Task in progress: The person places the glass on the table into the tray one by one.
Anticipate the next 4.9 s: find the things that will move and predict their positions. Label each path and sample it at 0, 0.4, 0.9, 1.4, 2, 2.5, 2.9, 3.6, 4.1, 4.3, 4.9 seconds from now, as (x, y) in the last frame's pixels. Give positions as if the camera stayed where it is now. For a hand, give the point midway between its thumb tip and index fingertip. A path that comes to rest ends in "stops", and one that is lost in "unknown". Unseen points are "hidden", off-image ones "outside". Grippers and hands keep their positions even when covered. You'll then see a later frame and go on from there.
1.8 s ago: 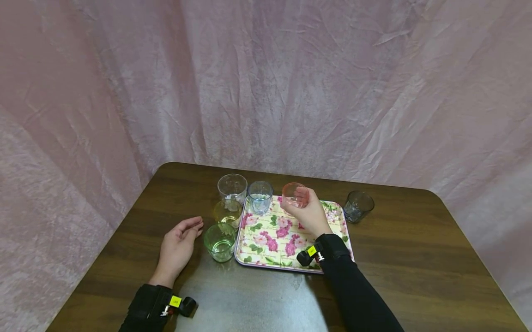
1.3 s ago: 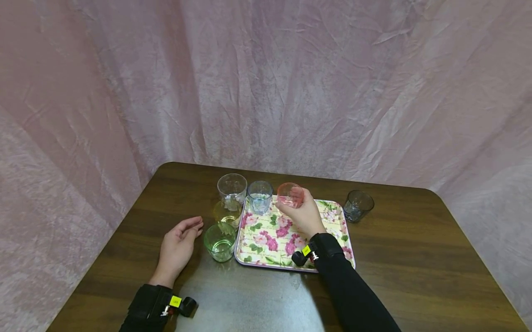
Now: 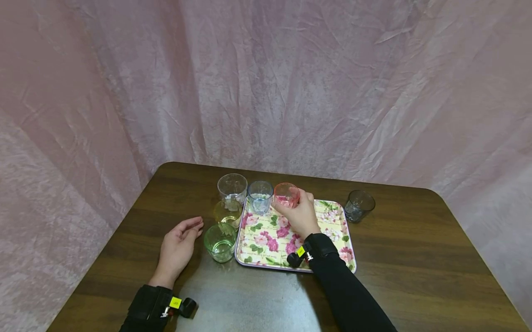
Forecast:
right hand: (280, 195) (281, 194) (281, 194) (283, 193) (288, 189) (295, 187) (303, 181) (318, 175) (335, 173) (340, 172) (359, 173)

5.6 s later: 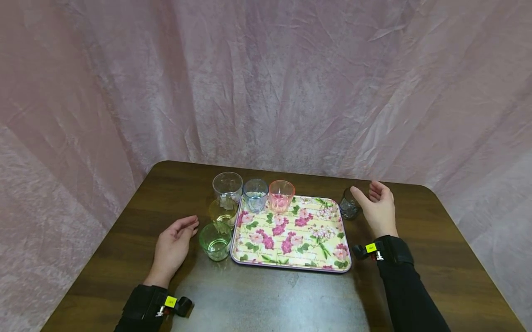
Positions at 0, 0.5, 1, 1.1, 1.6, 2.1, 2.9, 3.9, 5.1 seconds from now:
dark gray glass: (352, 203) (352, 203) (354, 202) (354, 202) (354, 202) (354, 200) (357, 192) (342, 185) (323, 192)
right hand: (361, 183) (354, 190) (351, 195) (351, 196) (349, 198) (350, 195) (352, 186) (337, 180) (319, 187)

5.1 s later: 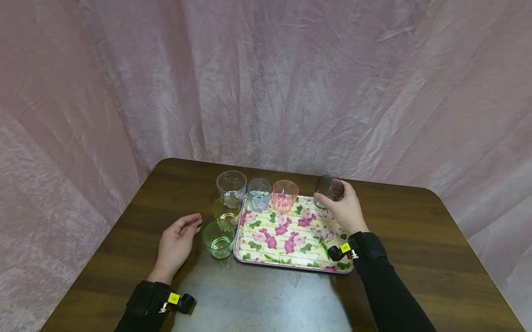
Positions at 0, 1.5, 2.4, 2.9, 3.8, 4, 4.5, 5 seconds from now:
dark gray glass: (327, 192) (311, 199) stops
left hand: (196, 218) (196, 217) (196, 217) (196, 217) (196, 218) (196, 217) (204, 221) (218, 236)
right hand: (323, 187) (305, 195) (306, 193) (305, 193) (318, 192) (324, 191) (341, 193) (361, 199)

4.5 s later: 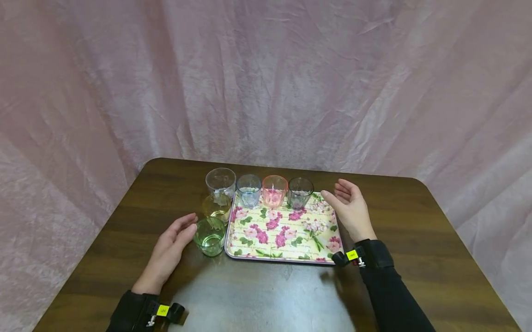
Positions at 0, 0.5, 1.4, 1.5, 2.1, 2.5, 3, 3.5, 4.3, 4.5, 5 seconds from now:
green glass: (209, 237) (209, 237) (203, 236) (200, 234) (201, 222) (211, 214) (229, 209) (251, 207) (276, 203) (281, 203) (290, 206)
left hand: (195, 219) (209, 233) (205, 230) (203, 228) (203, 216) (213, 210) (231, 207) (251, 207) (275, 199) (282, 199) (289, 203)
right hand: (330, 186) (349, 192) (356, 213) (356, 215) (359, 220) (357, 221) stops

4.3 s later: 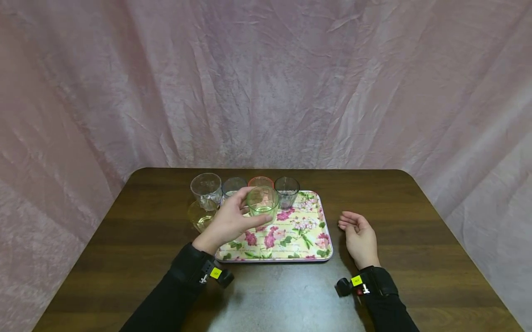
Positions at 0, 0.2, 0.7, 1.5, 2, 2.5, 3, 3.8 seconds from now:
green glass: (263, 204) (268, 204) (277, 206) (282, 212) (284, 214) (288, 215) stops
left hand: (261, 200) (268, 200) (276, 203) (281, 209) stops

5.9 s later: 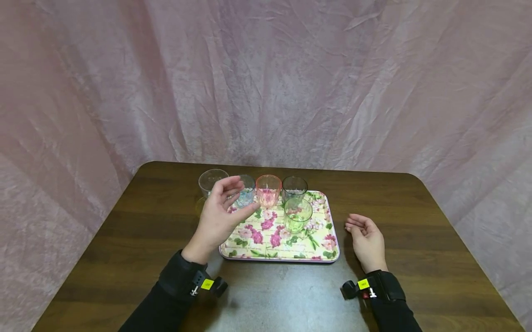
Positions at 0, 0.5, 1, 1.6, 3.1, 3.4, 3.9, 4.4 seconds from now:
left hand: (245, 191) (221, 183) (200, 182) (200, 193) (212, 207) stops

